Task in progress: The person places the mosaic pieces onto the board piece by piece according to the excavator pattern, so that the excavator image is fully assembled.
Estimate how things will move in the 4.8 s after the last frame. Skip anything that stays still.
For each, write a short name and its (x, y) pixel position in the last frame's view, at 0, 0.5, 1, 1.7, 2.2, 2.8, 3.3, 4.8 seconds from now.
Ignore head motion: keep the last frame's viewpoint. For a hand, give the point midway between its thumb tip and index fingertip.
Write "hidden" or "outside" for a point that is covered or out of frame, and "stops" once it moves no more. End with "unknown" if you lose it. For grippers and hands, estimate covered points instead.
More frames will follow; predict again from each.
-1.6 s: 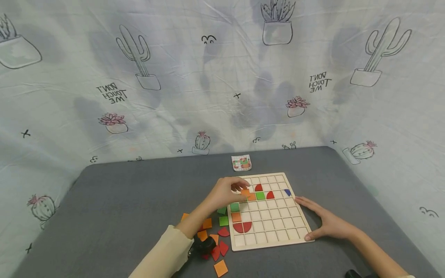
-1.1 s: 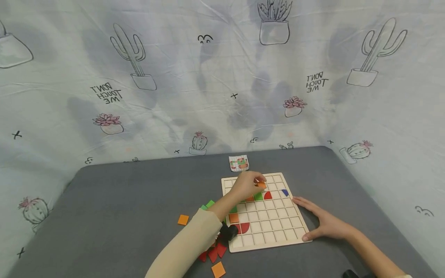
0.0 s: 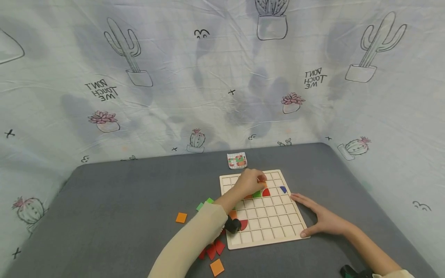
left hand: (265, 184) (251, 187) (208, 200) (197, 227) (197, 225) stops

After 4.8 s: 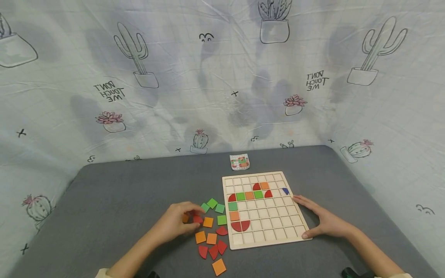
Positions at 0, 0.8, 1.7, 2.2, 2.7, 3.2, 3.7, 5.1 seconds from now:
red quarter-circle tile: (198, 219) (229, 203) (271, 183) stops
left hand: (200, 222) (233, 204) (274, 185) (276, 186) (270, 189) (240, 187) (213, 198) (203, 212)

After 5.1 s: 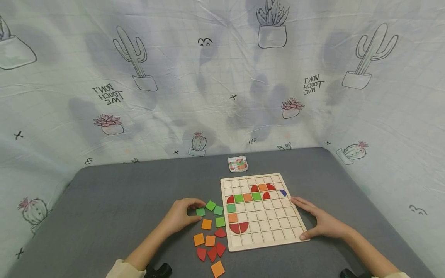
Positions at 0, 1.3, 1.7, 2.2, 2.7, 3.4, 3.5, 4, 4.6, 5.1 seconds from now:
mint green square tile: (200, 212) (198, 210) (203, 209) (233, 203) (264, 197) (274, 194) stops
left hand: (201, 214) (199, 212) (204, 212) (235, 205) (266, 199) (276, 194) (276, 194) (276, 194) (280, 193) (268, 198)

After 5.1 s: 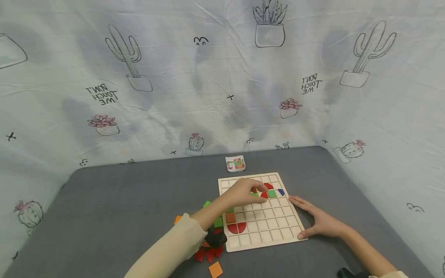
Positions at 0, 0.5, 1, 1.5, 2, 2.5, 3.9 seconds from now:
left hand: (265, 198) (232, 196) (214, 206) (209, 209) (208, 210) (205, 208) (202, 210)

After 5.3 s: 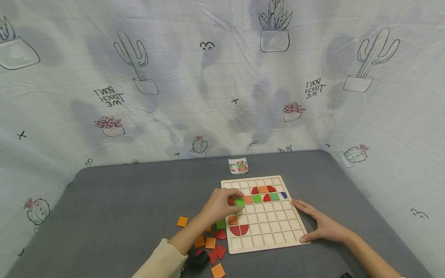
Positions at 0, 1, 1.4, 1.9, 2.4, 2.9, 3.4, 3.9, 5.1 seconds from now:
bright green square tile: (240, 203) (276, 203) stops
mint green square tile: (219, 212) (219, 212) (219, 212) (219, 212) (219, 212) (219, 212) (219, 212) (211, 212) (209, 212)
left hand: (242, 205) (279, 205) (279, 206) (280, 208) (260, 204) (227, 206) (221, 212) (214, 213) (211, 214)

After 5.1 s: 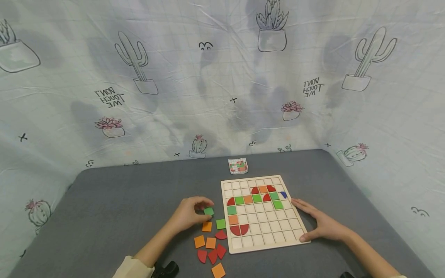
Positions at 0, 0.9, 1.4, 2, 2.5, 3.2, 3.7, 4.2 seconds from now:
mint green square tile: (209, 212) (249, 205) (258, 206) stops
left hand: (210, 213) (250, 208) (261, 208) (262, 208) (245, 204) (220, 217) (223, 223) (220, 222)

